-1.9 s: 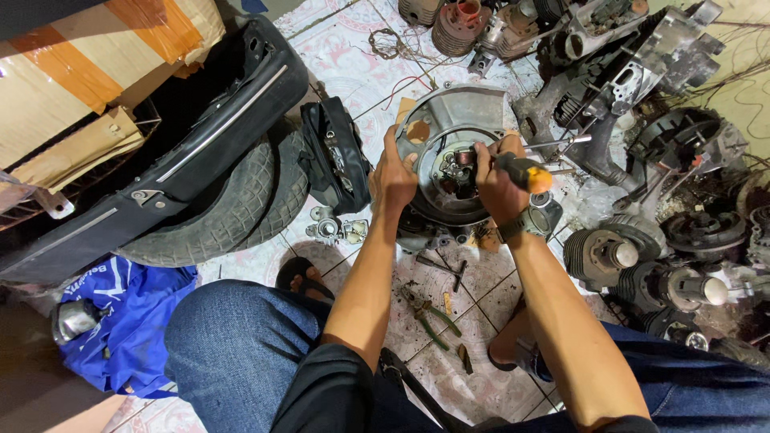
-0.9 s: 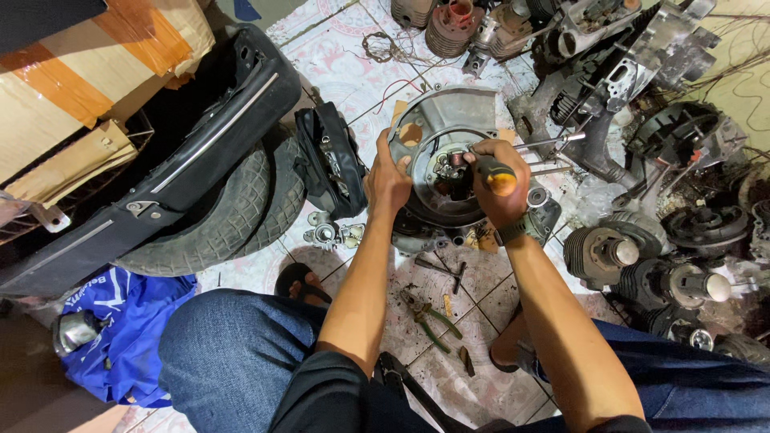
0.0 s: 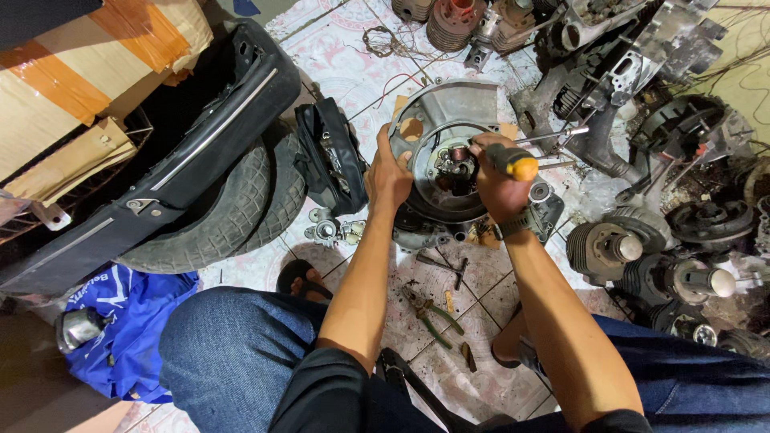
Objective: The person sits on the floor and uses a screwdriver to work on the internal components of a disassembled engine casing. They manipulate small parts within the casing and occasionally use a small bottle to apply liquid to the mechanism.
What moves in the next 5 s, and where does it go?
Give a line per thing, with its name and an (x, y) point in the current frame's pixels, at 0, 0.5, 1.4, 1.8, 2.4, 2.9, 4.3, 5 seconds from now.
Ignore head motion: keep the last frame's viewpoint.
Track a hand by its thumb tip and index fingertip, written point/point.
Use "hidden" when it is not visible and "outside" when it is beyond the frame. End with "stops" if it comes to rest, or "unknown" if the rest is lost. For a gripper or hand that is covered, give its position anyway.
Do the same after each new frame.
screwdriver with black and orange handle: (505, 159) (525, 147) (529, 144) (527, 157) (520, 148) (507, 150) (540, 158) (576, 174)
right hand: (474, 147)/(479, 145) (477, 135)/(484, 133) (483, 137)/(485, 134) (478, 144)/(480, 145) (478, 140)/(478, 137) (471, 148)/(471, 145) (485, 149)/(474, 140) (508, 148)/(490, 136)

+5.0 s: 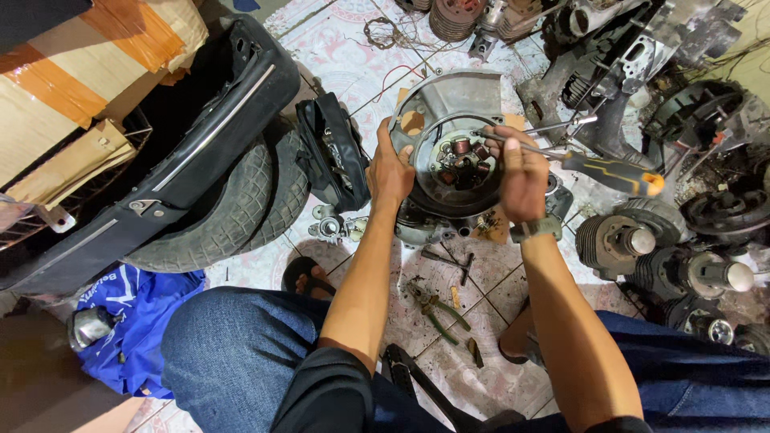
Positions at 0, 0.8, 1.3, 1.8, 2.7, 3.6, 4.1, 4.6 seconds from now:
screwdriver with black and orange handle: (584, 166) (627, 238) (602, 233) (601, 228) (598, 227) (597, 228) (590, 241) (558, 276)
right hand: (512, 140)/(493, 128) (589, 211)/(573, 203) (586, 210)/(577, 203) (585, 204)/(577, 201) (580, 203)/(573, 204) (578, 203)/(573, 204) (571, 222)/(559, 220) (521, 239)/(515, 237)

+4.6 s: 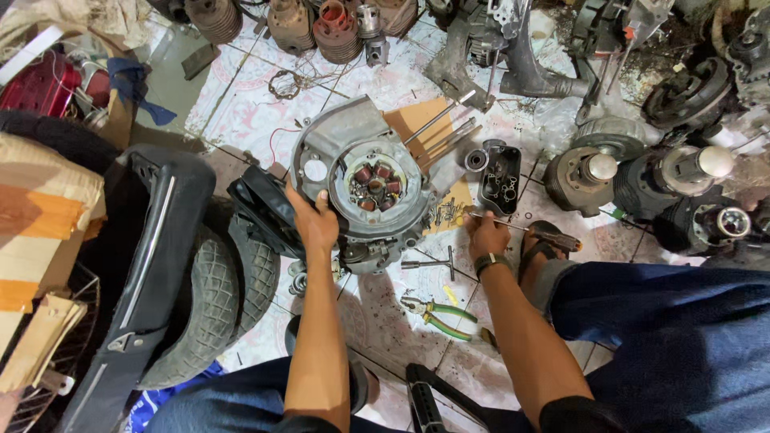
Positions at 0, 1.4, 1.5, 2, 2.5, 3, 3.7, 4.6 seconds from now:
screwdriver with black and orange handle: (538, 232) (525, 224) (528, 224) (548, 179) (548, 170) (407, 215) (381, 233) (359, 236)
right hand: (487, 212)/(482, 212) (481, 213)/(483, 222) (484, 213)/(485, 224) (507, 203)/(525, 198) (500, 165)/(498, 166) (366, 219)/(377, 211) (356, 227)/(365, 219) (336, 235)/(334, 219)

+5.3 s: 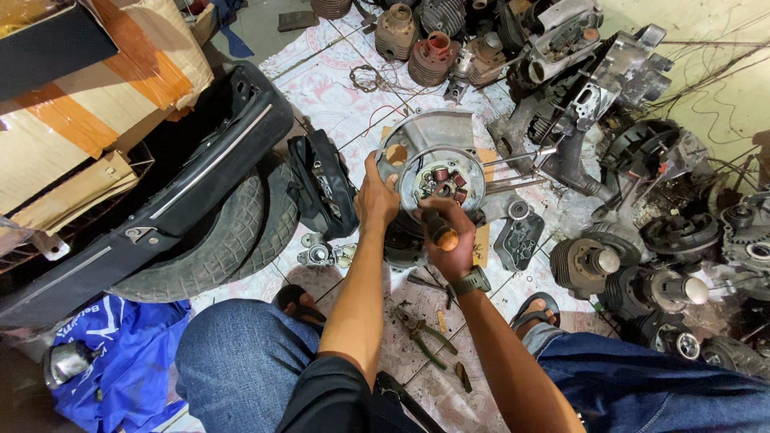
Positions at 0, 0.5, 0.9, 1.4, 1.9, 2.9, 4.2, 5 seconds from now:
screwdriver with black and orange handle: (438, 227) (435, 222) (436, 230) (429, 231) (431, 233) (425, 238) (430, 228) (430, 220)

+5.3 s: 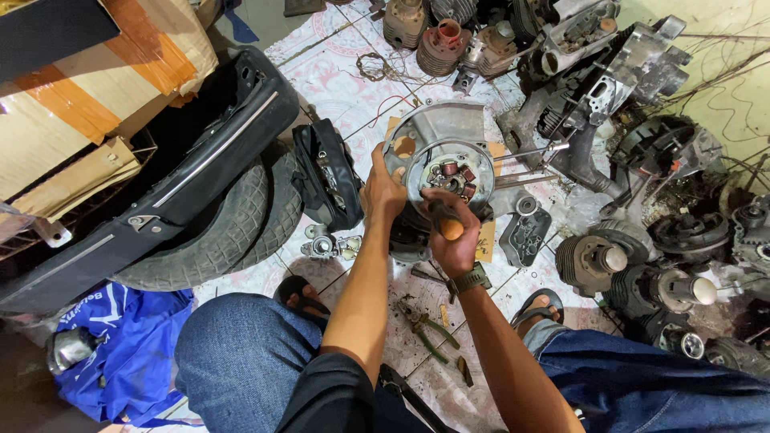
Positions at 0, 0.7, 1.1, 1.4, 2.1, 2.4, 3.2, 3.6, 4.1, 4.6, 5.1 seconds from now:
screwdriver with black and orange handle: (444, 219) (446, 209) (445, 225) (430, 222) (412, 231) (413, 233) (620, 276) (544, 265) (539, 247) (487, 276) (516, 271)
right hand: (430, 199)/(424, 192) (429, 199)/(428, 190) (430, 206)/(427, 199) (422, 202)/(423, 193) (418, 200)/(418, 197) (420, 200)/(421, 199) (572, 223)/(556, 215) (509, 240)/(493, 238) (494, 232)/(483, 237) (459, 306)/(457, 314) (478, 285)/(481, 283)

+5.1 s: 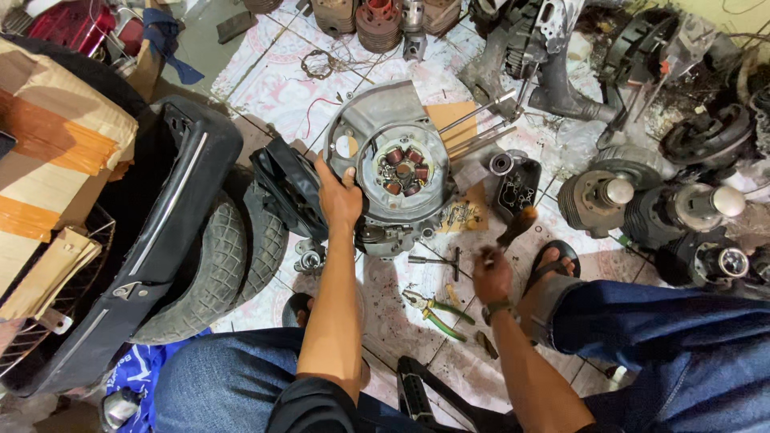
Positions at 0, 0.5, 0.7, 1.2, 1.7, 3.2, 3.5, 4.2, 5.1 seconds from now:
screwdriver with black and orange handle: (511, 232) (570, 181) (571, 144) (491, 92) (493, 86) (409, 184) (408, 184) (403, 187) (450, 276)
stator plate with copper coils: (403, 171) (403, 171) (403, 171) (403, 171) (403, 171) (400, 163) (402, 162) (401, 163) (438, 245)
left hand: (349, 171)/(323, 153) (353, 168)/(318, 130) stops
right hand: (475, 257)/(479, 253) (518, 174)/(515, 174) (506, 150)/(516, 141) (467, 88)/(466, 87) (472, 78)/(466, 79) (393, 202)/(410, 144) (401, 194)/(416, 140) (395, 206)/(415, 145) (428, 297)/(457, 228)

